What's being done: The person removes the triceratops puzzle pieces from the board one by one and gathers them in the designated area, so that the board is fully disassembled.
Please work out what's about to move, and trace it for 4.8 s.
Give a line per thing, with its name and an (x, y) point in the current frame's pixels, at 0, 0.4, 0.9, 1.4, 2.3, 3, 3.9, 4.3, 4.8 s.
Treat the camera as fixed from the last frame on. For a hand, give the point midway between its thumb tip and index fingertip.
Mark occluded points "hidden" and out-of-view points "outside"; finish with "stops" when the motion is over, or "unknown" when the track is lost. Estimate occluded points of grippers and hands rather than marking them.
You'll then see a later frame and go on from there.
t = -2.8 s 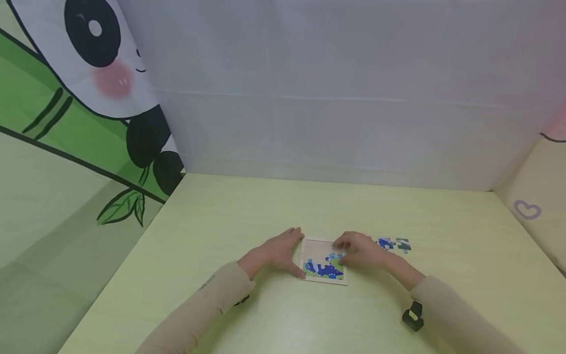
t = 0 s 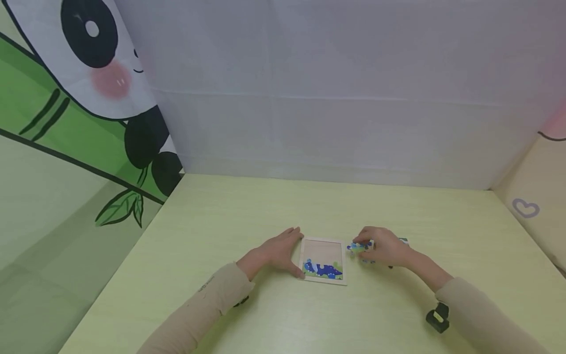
light blue and green puzzle piece: (357, 248) (386, 252) (409, 258) (408, 260) hidden (408, 260) stops
right hand: (348, 249) (376, 251) (397, 258) (398, 261) (360, 252) (309, 260) (303, 267) stops

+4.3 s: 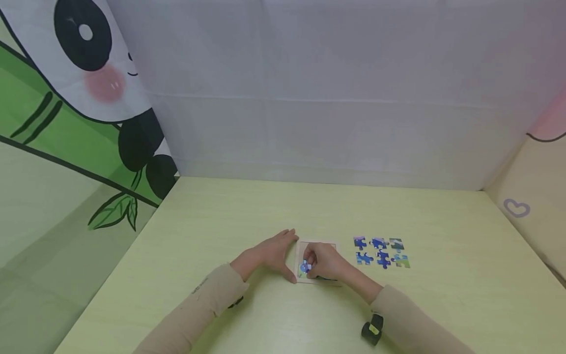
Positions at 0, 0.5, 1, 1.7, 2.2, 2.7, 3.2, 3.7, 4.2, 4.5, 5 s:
blue and green corner puzzle piece: (304, 268) (304, 269) (304, 268) (339, 263) (365, 275) stops
right hand: (298, 268) (299, 266) (298, 263) (330, 256) (355, 266) (355, 268) (355, 267) (341, 260) (314, 267) (308, 271) (308, 271)

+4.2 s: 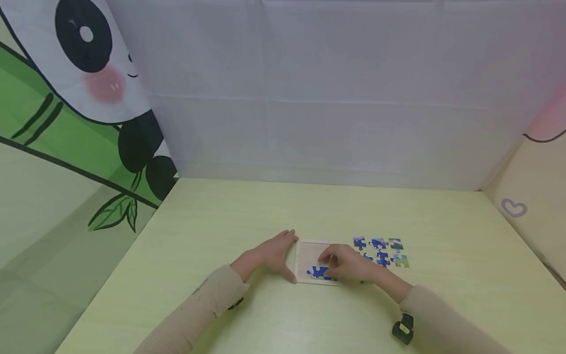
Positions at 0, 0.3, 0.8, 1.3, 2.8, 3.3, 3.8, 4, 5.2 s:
dark blue edge puzzle piece: (317, 272) (317, 272) (317, 273) (318, 272) (363, 263) (386, 274) stops
right hand: (313, 267) (308, 272) (308, 271) (309, 271) (354, 259) (376, 270) (376, 270) (375, 270) (346, 263)

